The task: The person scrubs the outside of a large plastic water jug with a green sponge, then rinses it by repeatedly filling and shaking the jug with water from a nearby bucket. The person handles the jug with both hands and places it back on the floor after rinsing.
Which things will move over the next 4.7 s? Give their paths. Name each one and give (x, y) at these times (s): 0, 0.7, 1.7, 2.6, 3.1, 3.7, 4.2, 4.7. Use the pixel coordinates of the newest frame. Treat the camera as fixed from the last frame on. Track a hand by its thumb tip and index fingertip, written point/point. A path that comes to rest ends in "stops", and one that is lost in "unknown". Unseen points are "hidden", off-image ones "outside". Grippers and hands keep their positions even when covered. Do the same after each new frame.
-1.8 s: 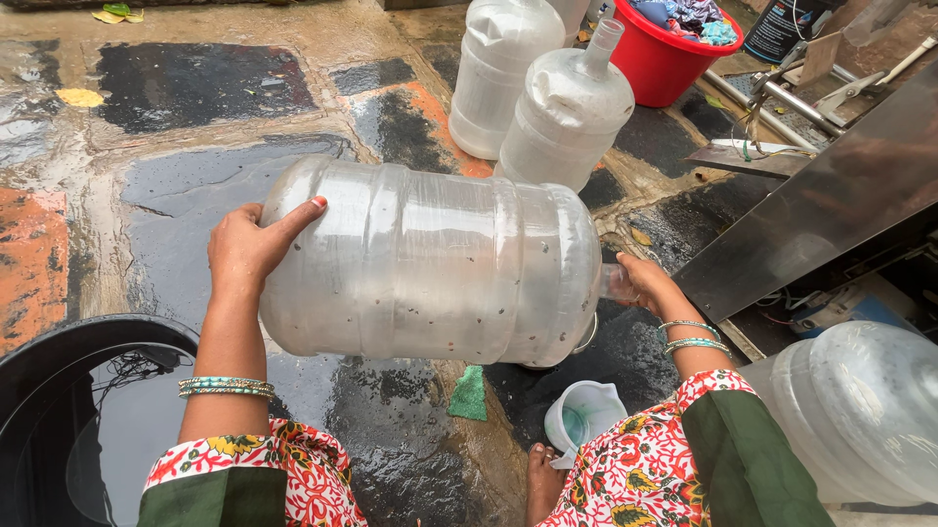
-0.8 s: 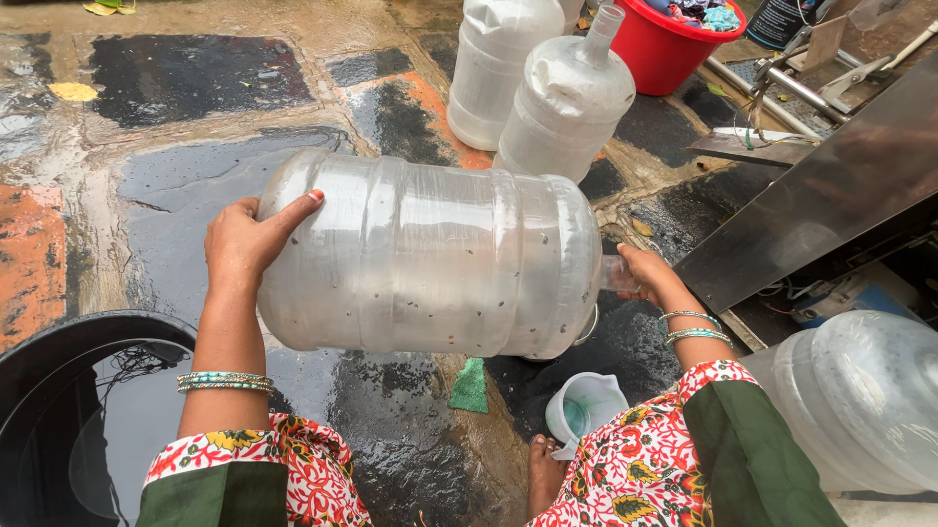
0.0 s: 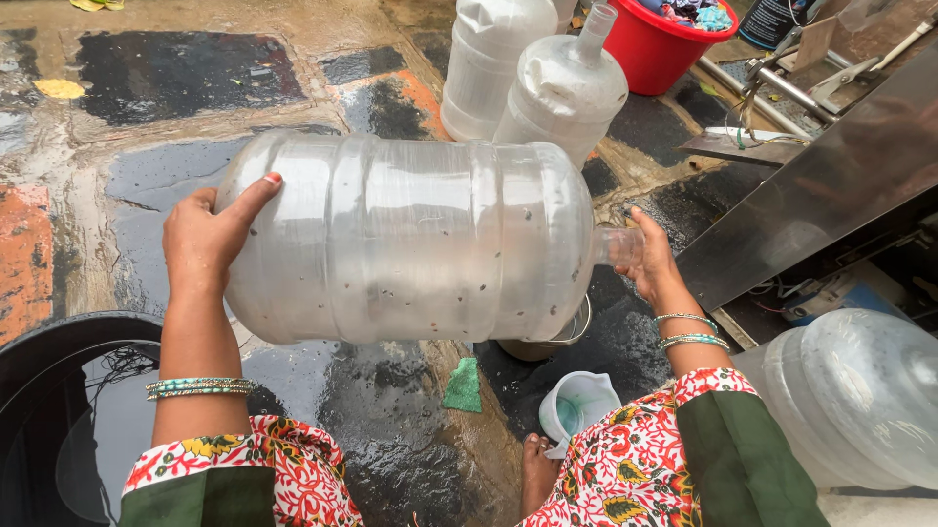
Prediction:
large clear plastic water jug: (410, 240) (420, 255) (410, 191) (431, 262) (432, 258) (432, 263) (431, 260) (433, 249)
left hand: (279, 182)/(239, 204) (291, 191)/(252, 217) (194, 141)/(235, 165) (306, 204)/(277, 229) (312, 203)/(283, 221) (313, 200)/(282, 228) (315, 205)/(277, 225) (305, 200)/(275, 216)
right hand: (635, 206)/(613, 229) (614, 218)/(599, 248) (652, 189)/(620, 207) (628, 224)/(608, 249) (629, 225)/(609, 252) (624, 225)/(605, 265) (624, 222)/(606, 262) (642, 209)/(620, 242)

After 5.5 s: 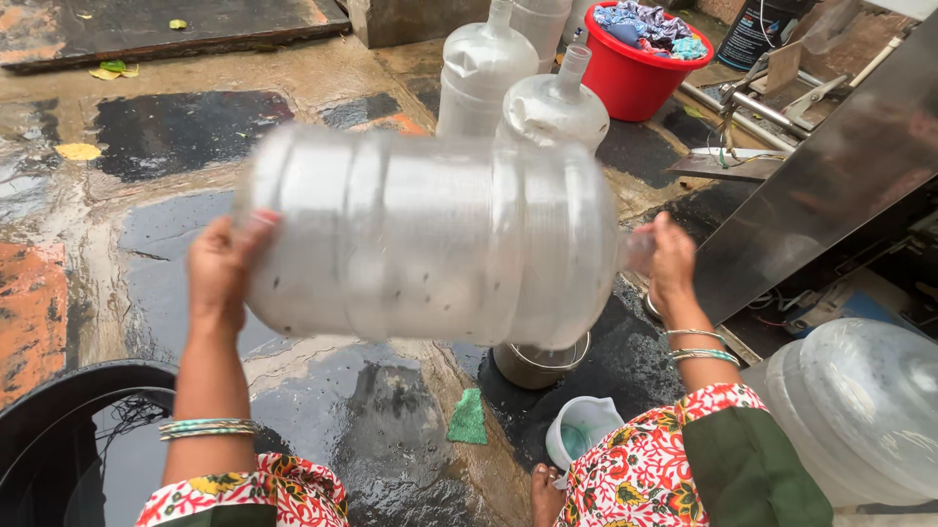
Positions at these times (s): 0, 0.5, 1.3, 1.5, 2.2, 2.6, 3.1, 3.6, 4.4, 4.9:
large clear plastic water jug: (432, 239) (441, 289) (418, 315) (402, 304) (431, 304) (444, 181) (432, 293) (435, 233) (430, 305) (439, 186)
left hand: (265, 221)/(264, 215) (260, 230)/(241, 268) (303, 249)/(257, 275) (284, 236)/(238, 260) (299, 234)/(261, 277) (177, 184)/(216, 168) (300, 235)/(270, 267) (292, 217)/(252, 188) (299, 244)/(247, 266) (197, 208)/(230, 170)
right hand: (665, 209)/(641, 226) (766, 244)/(713, 221) (617, 240)/(602, 276) (604, 236)/(591, 270) (626, 235)/(613, 247) (684, 208)/(643, 211) (613, 250)/(600, 281) (630, 237)/(608, 261) (618, 267)/(609, 296) (679, 219)/(647, 215)

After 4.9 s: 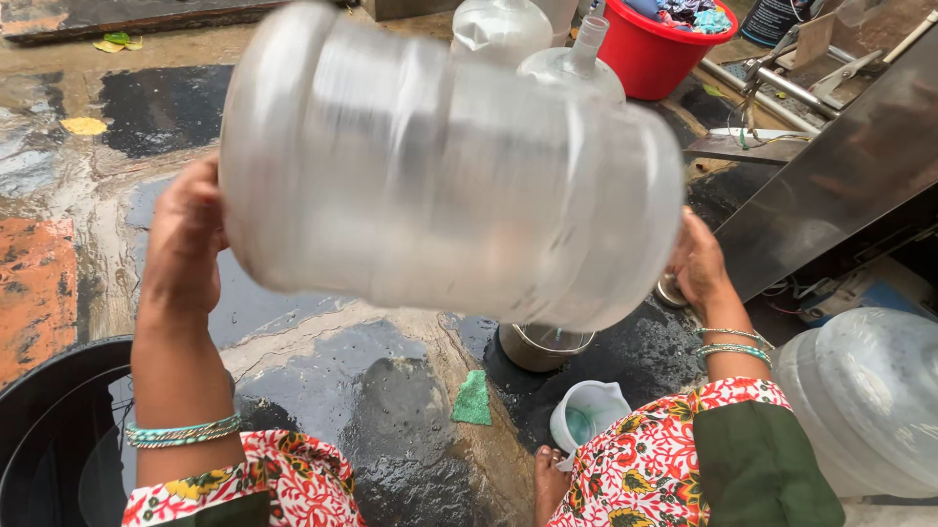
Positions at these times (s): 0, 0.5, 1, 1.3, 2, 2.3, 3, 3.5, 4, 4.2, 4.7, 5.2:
large clear plastic water jug: (454, 176) (455, 236) (444, 264) (452, 259) (449, 274) (447, 282) (425, 255) (437, 262) (444, 277) (444, 276) (442, 275) (435, 268)
left hand: (229, 198)/(255, 159) (315, 209)/(294, 206) (325, 212)/(284, 222) (335, 211)/(286, 220) (331, 222)/(294, 240) (331, 223)/(290, 243) (287, 196)/(259, 218) (313, 214)/(269, 228) (326, 220)/(271, 233) (330, 217)/(268, 226) (326, 217)/(272, 216) (313, 213)/(263, 209)
right hand: (689, 210)/(657, 205) (676, 205)/(655, 230) (641, 232)/(617, 282) (644, 236)/(626, 279) (632, 249)/(620, 293) (630, 253)/(620, 300) (638, 223)/(618, 258) (636, 226)/(617, 257) (632, 236)/(616, 270) (631, 237)/(613, 273) (626, 234)/(610, 268) (618, 212)/(601, 248)

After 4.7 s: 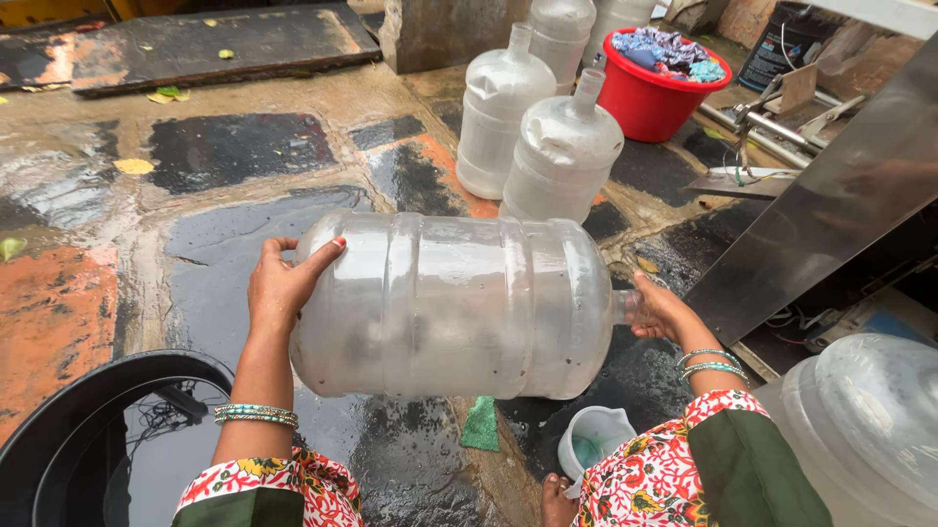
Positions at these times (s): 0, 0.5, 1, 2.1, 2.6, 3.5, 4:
large clear plastic water jug: (453, 306) (446, 299) (449, 312) (464, 261) (468, 220) (455, 215) (462, 280)
left hand: (344, 248)/(293, 246) (331, 243)/(285, 240) (341, 250)/(296, 248) (329, 227)/(326, 224) (271, 218)/(283, 218) (252, 239)/(256, 184) (328, 247)/(300, 239)
right hand: (636, 269)/(620, 303) (627, 247)/(610, 283) (633, 260)/(613, 295) (669, 248)/(623, 277) (715, 238)/(687, 246) (712, 242)/(674, 239) (678, 256)/(660, 271)

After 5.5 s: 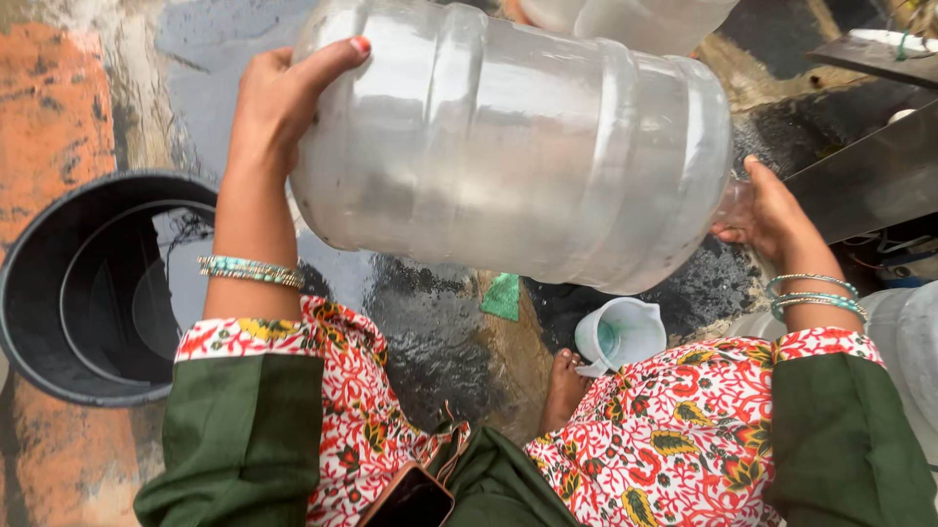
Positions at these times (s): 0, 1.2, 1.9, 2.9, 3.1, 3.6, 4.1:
large clear plastic water jug: (510, 143) (520, 161) (510, 160) stops
left hand: (353, 49)/(337, 68) (362, 61)/(340, 55) (370, 67)/(337, 52) (377, 76)/(339, 85) stops
right hand: (748, 156)/(705, 194) (750, 164)/(716, 198) (735, 167)/(704, 210) (727, 175)/(701, 216) stops

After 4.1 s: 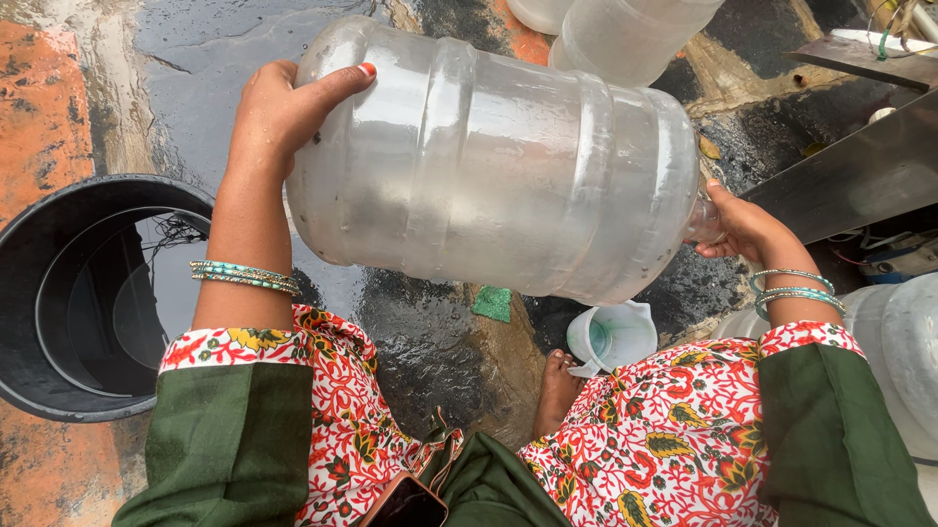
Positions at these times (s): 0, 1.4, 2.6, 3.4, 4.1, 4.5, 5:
large clear plastic water jug: (492, 165) (493, 155) (502, 151) (497, 164) (495, 160) (492, 138) (502, 67)
left hand: (363, 80)/(315, 84) (370, 66)/(312, 85) (376, 74)/(321, 101) (376, 80)/(325, 108) (362, 75)/(308, 110) (340, 57)/(278, 99) (243, 30)/outside
right hand: (710, 180)/(685, 218) (719, 169)/(699, 189) (715, 184)/(697, 200) (710, 190)/(691, 210) (732, 166)/(707, 195) (747, 137)/(711, 169) (802, 117)/(758, 120)

